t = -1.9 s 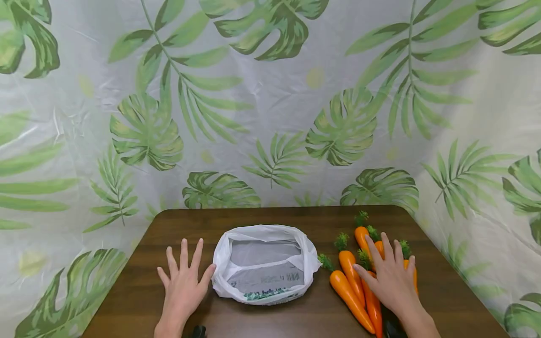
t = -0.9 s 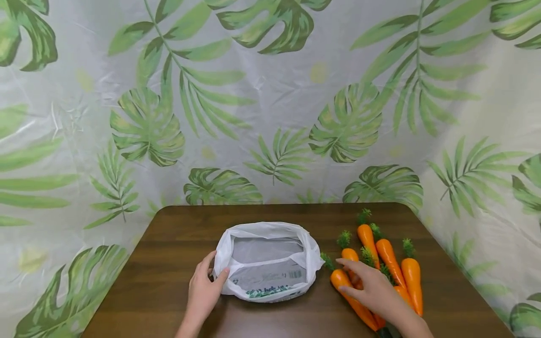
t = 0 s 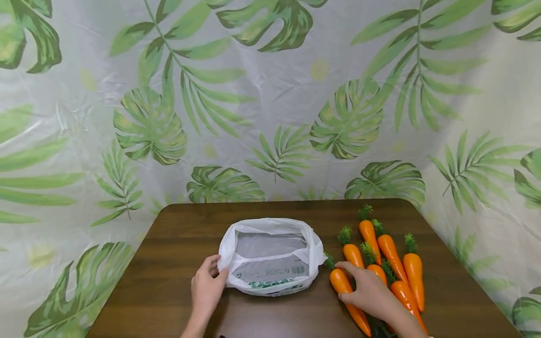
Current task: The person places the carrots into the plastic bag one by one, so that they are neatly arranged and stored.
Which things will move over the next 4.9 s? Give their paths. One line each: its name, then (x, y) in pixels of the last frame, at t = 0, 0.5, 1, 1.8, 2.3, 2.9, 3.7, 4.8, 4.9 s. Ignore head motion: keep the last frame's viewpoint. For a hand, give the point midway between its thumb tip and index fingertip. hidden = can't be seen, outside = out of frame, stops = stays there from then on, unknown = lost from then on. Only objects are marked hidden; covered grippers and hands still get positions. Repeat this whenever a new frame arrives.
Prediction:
orange carrot with green top: (348, 296) (347, 292) (348, 285) (348, 276) (343, 270) (328, 255) (297, 243) (277, 251) (277, 254)
right hand: (339, 278) (340, 271) (342, 265) (345, 256) (340, 250) (327, 238) (297, 228) (275, 242) (274, 246)

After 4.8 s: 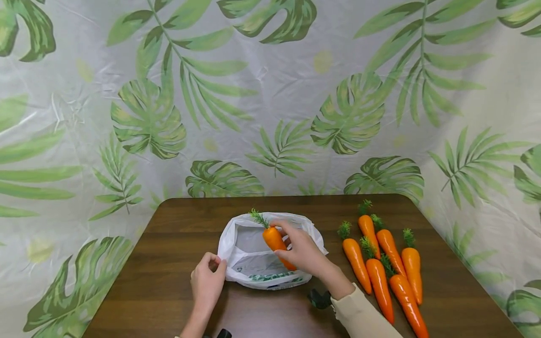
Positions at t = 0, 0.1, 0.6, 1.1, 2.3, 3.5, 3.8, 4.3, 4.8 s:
orange carrot with green top: (278, 246) (278, 249) (277, 261) (276, 272) stops
right hand: (275, 237) (274, 242) (272, 257) (274, 267) (271, 265) (271, 263) (273, 259) (275, 254) (289, 242)

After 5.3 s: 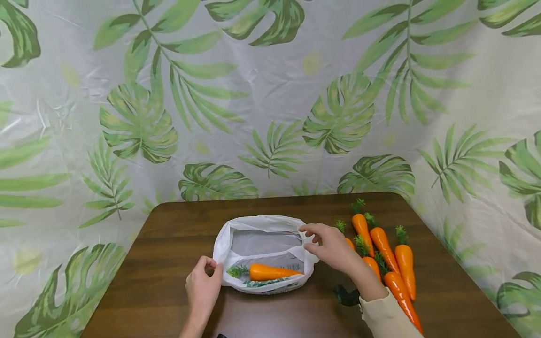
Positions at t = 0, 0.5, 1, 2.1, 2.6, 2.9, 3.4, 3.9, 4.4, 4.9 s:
orange carrot with green top: (349, 246) (349, 246) (348, 261) (338, 264) (335, 267) (336, 268) (336, 267) (336, 262) (339, 259) (334, 254)
right hand: (304, 237) (327, 236) (339, 238) (336, 247) (331, 251) (331, 251) (332, 249) (333, 245) (335, 244) (330, 239)

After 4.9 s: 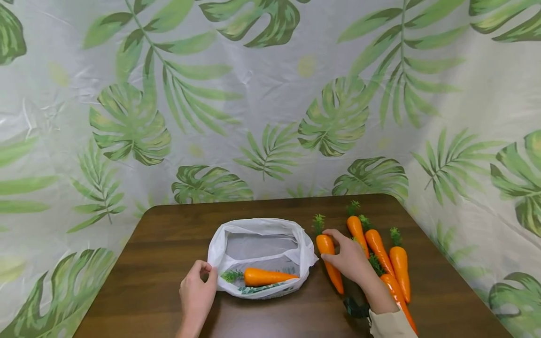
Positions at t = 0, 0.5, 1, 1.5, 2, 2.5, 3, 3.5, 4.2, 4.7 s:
orange carrot with green top: (330, 260) (327, 254) (319, 245) (305, 240) (287, 238) (272, 239) (266, 247) (266, 255) (264, 261) (265, 261)
right hand: (326, 242) (324, 236) (314, 228) (298, 226) (279, 227) (265, 235) (261, 244) (261, 251) (261, 256) (265, 255)

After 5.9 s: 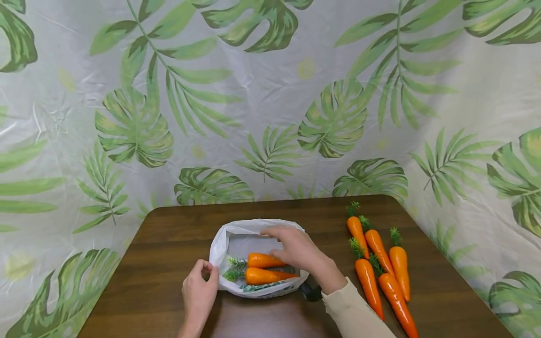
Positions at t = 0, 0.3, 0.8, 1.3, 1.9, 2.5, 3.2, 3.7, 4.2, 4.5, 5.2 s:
orange carrot with green top: (369, 286) (369, 286) (369, 286) (369, 286) (369, 286) (368, 288) (363, 287) (361, 287) (360, 285) (358, 284) (356, 279)
right hand: (268, 242) (275, 240) (297, 238) (325, 241) (349, 249) (356, 258) (351, 267) (349, 268) (349, 266) (347, 265) (345, 259)

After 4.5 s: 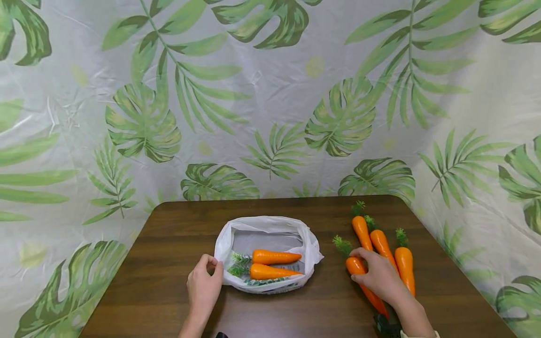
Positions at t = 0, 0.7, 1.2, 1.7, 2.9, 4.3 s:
orange carrot with green top: (364, 284) (362, 278) (358, 271) (349, 260) (325, 238) (275, 225)
right hand: (352, 264) (350, 258) (346, 251) (338, 243) (313, 229) (266, 224)

